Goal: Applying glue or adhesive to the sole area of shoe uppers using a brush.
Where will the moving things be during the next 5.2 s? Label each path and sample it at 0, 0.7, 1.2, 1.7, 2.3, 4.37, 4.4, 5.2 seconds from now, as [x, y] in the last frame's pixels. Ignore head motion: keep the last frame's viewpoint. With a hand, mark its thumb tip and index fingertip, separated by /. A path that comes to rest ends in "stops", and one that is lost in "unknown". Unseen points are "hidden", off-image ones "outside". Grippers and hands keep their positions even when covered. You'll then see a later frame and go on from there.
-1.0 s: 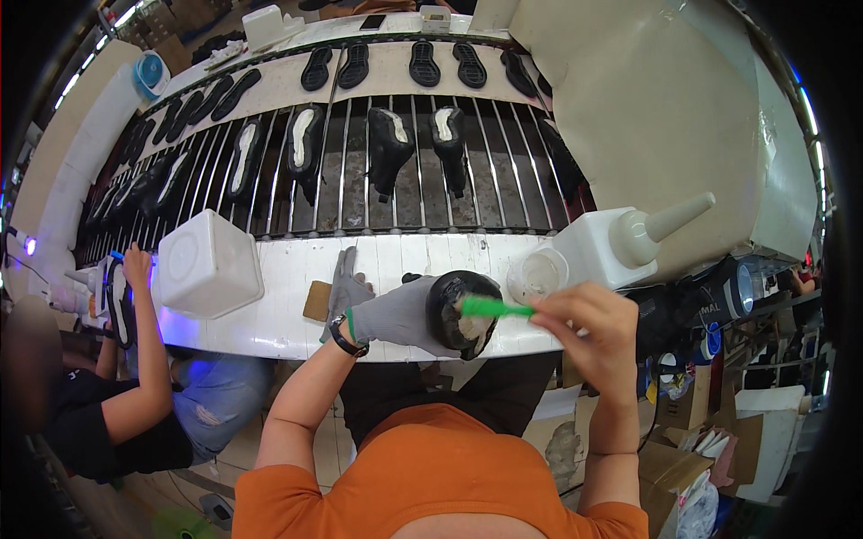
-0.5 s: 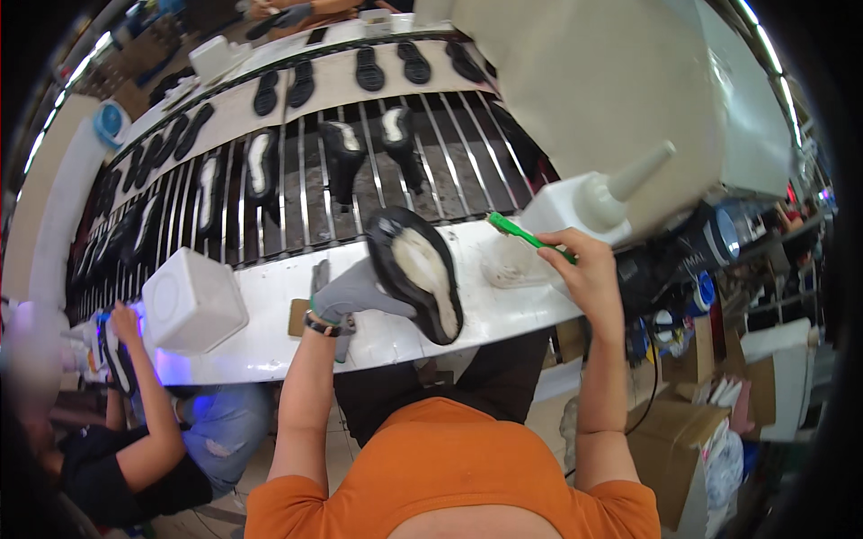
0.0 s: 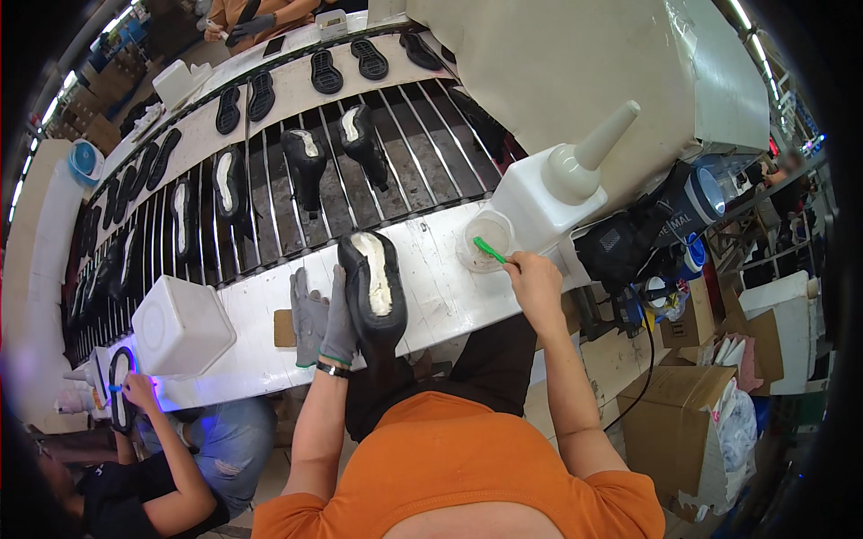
black shoe upper with white insole: [375, 291] [409, 293] [419, 295] [412, 294] [403, 280] [431, 334] [430, 336] [428, 362]
green glue brush: [502, 259] [443, 245] [442, 205] [468, 277] [481, 331] [465, 312] [465, 311] [435, 295]
left hand: [337, 264]/[367, 259] [383, 277]/[393, 263] [410, 299]/[399, 267] [389, 278]/[399, 265] [374, 265]/[386, 253] [414, 275]/[442, 278] [420, 277]/[447, 278] [436, 312]/[460, 318]
right hand: [509, 265]/[513, 262] [453, 247]/[447, 239] [455, 210]/[455, 203] [480, 274]/[475, 266] [495, 320]/[493, 309] [476, 313]/[467, 302] [476, 313]/[466, 301] [449, 299]/[444, 288]

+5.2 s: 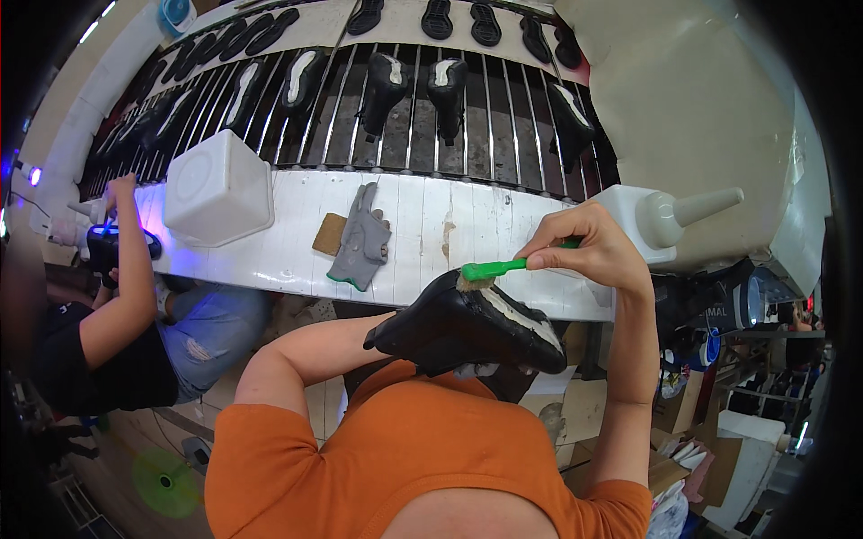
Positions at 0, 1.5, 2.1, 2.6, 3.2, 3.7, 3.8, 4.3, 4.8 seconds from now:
black shoe upper with white insole: [465, 326] [436, 267] [450, 258] [488, 242] [482, 223] [498, 91] [501, 99] stops
green glue brush: [515, 264] [472, 223] [610, 276] [729, 271] [736, 264] [725, 251] [715, 247] [597, 266] [592, 314]
left hand: [496, 282]/[512, 298] [445, 279]/[419, 256] [454, 280]/[441, 232] [474, 304]/[469, 226] [482, 252]/[468, 211] [508, 113]/[497, 102] [496, 136]/[483, 121] [491, 224]/[497, 204] [497, 255]/[504, 226]
right hand: [528, 273]/[525, 261] [498, 267]/[500, 259] [509, 313]/[505, 299] [579, 279]/[574, 269] [595, 281]/[589, 275] [605, 283]/[600, 276] [599, 280]/[594, 275] [558, 268]/[559, 266] [563, 282]/[560, 299]

